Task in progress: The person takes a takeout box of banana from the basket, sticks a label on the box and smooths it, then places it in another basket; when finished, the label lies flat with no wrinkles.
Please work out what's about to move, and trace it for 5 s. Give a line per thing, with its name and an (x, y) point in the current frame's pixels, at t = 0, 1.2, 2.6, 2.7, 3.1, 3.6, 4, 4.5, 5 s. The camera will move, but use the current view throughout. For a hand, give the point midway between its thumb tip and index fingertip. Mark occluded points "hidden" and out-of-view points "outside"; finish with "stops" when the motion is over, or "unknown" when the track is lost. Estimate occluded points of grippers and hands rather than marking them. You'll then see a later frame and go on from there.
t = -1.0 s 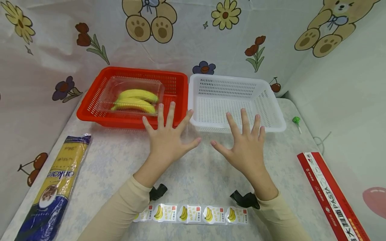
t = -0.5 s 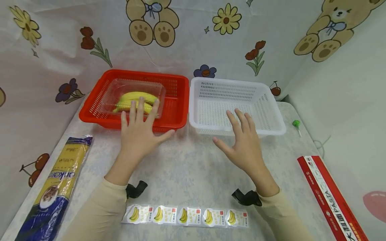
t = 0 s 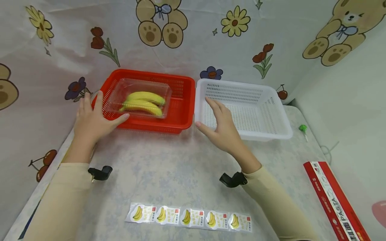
clear plastic box of bananas: (141, 99) (137, 99) (139, 96) (141, 93) (145, 89) (156, 88) (173, 92) (185, 101) (190, 105)
left hand: (115, 102) (111, 108) (111, 108) (111, 108) (111, 108) (111, 108) (111, 109) (114, 106) (156, 101)
right hand: (203, 110) (154, 95) (160, 87) (162, 86) (169, 81) (186, 82) (205, 87) (218, 95) (225, 101)

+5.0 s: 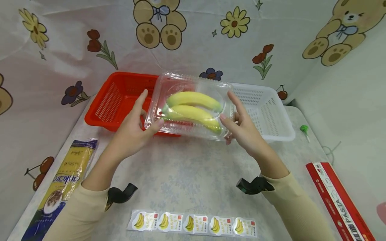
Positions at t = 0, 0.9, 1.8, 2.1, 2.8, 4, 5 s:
clear plastic box of bananas: (191, 108) (192, 144) (213, 169) (225, 168) (238, 165) stops
left hand: (156, 104) (161, 148) (187, 174) (202, 171) (218, 166) (202, 193) (195, 224)
right hand: (227, 104) (229, 145) (248, 173) (258, 173) (272, 167) (275, 195) (247, 231)

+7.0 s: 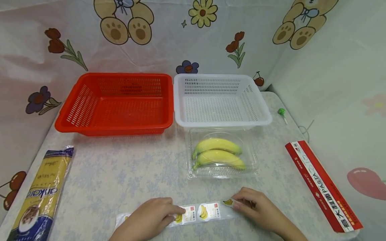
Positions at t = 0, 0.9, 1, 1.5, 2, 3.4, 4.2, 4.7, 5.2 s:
banana label sticker: (232, 203) (222, 178) (221, 176) (223, 158) (225, 145) (223, 147) stops
left hand: (183, 217) (218, 174) (218, 172) (217, 156) (220, 142) (217, 146) stops
right hand: (235, 206) (227, 184) (228, 182) (232, 160) (232, 146) (231, 147) stops

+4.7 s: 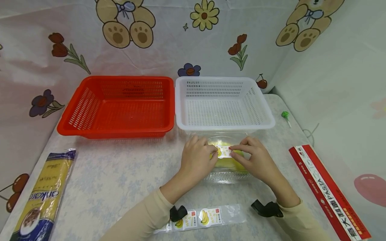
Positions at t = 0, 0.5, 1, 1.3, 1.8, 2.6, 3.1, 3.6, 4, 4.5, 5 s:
clear plastic box of bananas: (224, 157) (224, 157) (224, 157) (224, 157) (224, 157) (223, 158) (224, 158) (222, 160) (216, 164) (209, 171) (207, 170)
banana label sticker: (224, 152) (224, 152) (223, 152) (223, 152) (223, 151) (223, 151) (223, 152) (221, 155) (217, 161) (211, 168) (208, 166)
left hand: (219, 153) (219, 152) (216, 152) (216, 150) (206, 152) (206, 155) (204, 155) (201, 158) (195, 164) (186, 170) (180, 170)
right hand: (234, 154) (233, 154) (234, 155) (239, 149) (264, 123) (266, 110) stops

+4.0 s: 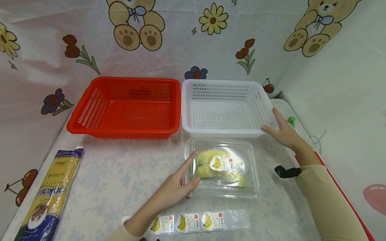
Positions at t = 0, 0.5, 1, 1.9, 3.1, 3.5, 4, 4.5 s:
clear plastic box of bananas: (221, 167) (214, 174) (212, 173) (216, 133) (224, 105) (226, 107) stops
banana label sticker: (222, 164) (216, 171) (213, 169) (215, 126) (224, 95) (227, 98) (227, 100) (227, 102)
left hand: (200, 166) (191, 172) (185, 172) (183, 132) (203, 95) (208, 95) (212, 96) (212, 99)

